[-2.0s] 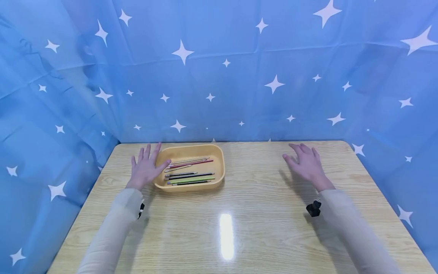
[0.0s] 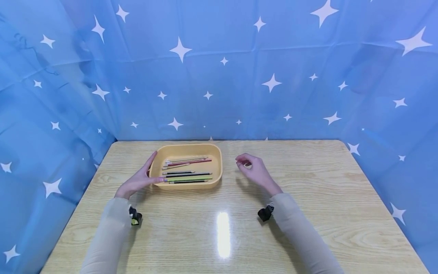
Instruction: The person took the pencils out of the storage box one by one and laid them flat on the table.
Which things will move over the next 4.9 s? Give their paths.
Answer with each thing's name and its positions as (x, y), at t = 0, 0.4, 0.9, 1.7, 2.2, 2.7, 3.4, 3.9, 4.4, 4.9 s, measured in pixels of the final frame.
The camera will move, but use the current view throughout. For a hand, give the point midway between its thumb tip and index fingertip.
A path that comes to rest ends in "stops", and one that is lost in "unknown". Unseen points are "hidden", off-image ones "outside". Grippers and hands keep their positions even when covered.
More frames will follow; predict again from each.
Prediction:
yellow plastic storage box: (186, 166) (187, 167) (191, 171) (193, 171) stops
left hand: (164, 165) (165, 165) (171, 168) stops
right hand: (242, 162) (234, 162) (228, 162) (217, 158) (205, 153) (198, 150) (190, 162) (187, 165) (185, 169) (184, 172)

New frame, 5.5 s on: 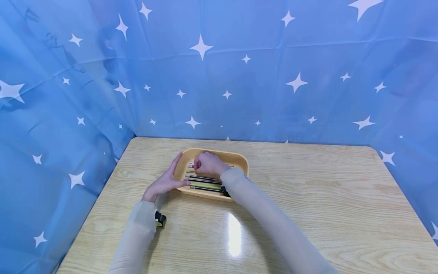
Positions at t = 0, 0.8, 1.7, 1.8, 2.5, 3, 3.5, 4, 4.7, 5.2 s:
short tan pencil: (199, 172) (198, 163) (222, 155) (229, 153) (265, 158) (289, 165) (316, 174) (326, 184) stops
right hand: (201, 172) (200, 163) (225, 156) (232, 154) (267, 158) (292, 165) (320, 173) (332, 181) stops

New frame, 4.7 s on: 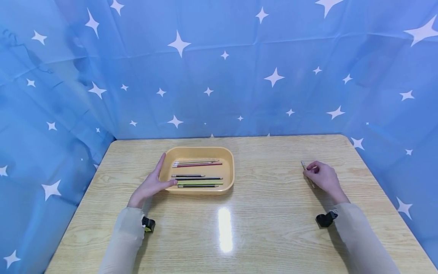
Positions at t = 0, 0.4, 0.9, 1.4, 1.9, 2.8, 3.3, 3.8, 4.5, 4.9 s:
right hand: (312, 171) (312, 171) (305, 168) (287, 168) (265, 167) (217, 180) (202, 184) (198, 187) stops

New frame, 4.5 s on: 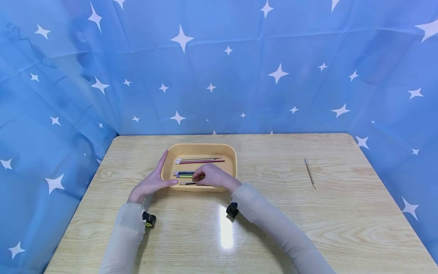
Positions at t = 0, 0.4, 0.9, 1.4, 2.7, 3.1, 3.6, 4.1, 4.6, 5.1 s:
black pencil with white eraser: (196, 183) (197, 184) (198, 181) (196, 176) (200, 166) (207, 157) (224, 155) (245, 156) (264, 157) (286, 159)
right hand: (199, 184) (199, 185) (199, 184) (197, 178) (201, 168) (209, 158) (225, 156) (246, 155) (267, 156) (288, 158)

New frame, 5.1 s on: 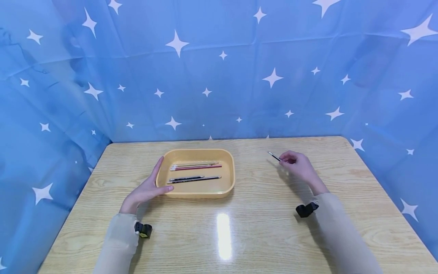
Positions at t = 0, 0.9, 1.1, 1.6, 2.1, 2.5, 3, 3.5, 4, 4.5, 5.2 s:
black pencil with white eraser: (283, 162) (314, 169) (315, 171) (315, 174) (314, 178) stops
right hand: (286, 162) (317, 167) (319, 169) (318, 171) (318, 170) (311, 164) (290, 165) (268, 166) (248, 168) (229, 169) (209, 179)

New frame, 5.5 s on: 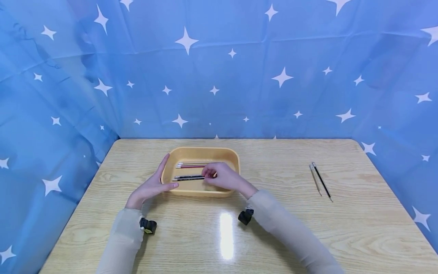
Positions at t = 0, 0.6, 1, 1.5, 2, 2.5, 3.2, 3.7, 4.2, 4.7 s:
long dark blue pencil: (198, 179) (197, 179) (198, 178) (198, 181) (199, 183) (197, 177) (195, 174) (198, 170) (215, 165) (231, 164)
right hand: (209, 179) (200, 179) (201, 180) (203, 182) (205, 184) (203, 181) (201, 176) (206, 174) (224, 168) (240, 166)

